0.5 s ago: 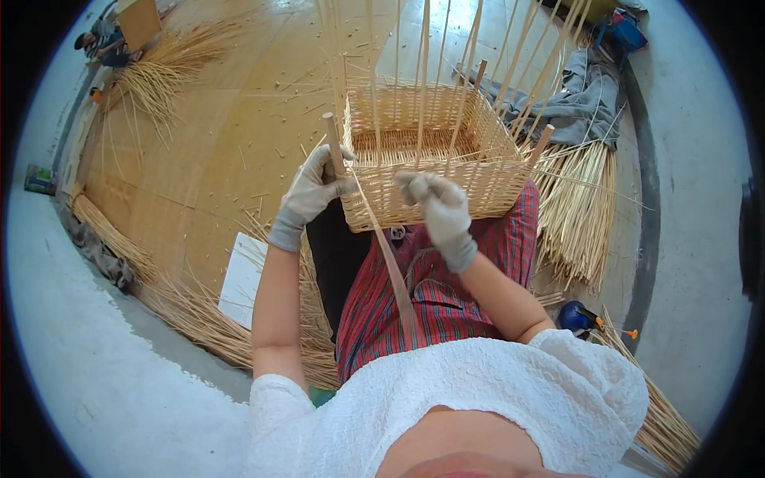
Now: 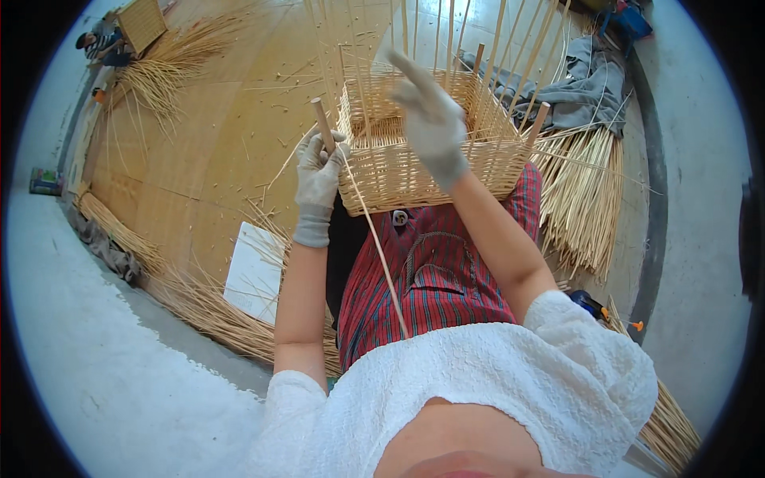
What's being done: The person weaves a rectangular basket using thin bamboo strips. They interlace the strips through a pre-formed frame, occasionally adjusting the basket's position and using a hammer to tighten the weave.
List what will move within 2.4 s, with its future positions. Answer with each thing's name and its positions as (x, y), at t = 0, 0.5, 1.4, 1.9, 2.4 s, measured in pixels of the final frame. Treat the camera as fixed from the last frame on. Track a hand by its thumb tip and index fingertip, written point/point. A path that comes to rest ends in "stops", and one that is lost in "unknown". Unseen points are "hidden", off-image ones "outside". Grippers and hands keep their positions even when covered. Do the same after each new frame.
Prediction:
rectangular woven basket: (430, 143) (439, 141) (439, 155) (558, 214) (557, 212)
left hand: (346, 145)/(340, 136) (377, 169)/(362, 149) (304, 119)/(316, 128) (569, 312)/(552, 309) (575, 317)/(544, 337)
right hand: (406, 98)/(402, 57) (384, 157)/(380, 123) (549, 69)/(526, 73) (626, 85)/(611, 83) (612, 85)/(604, 84)

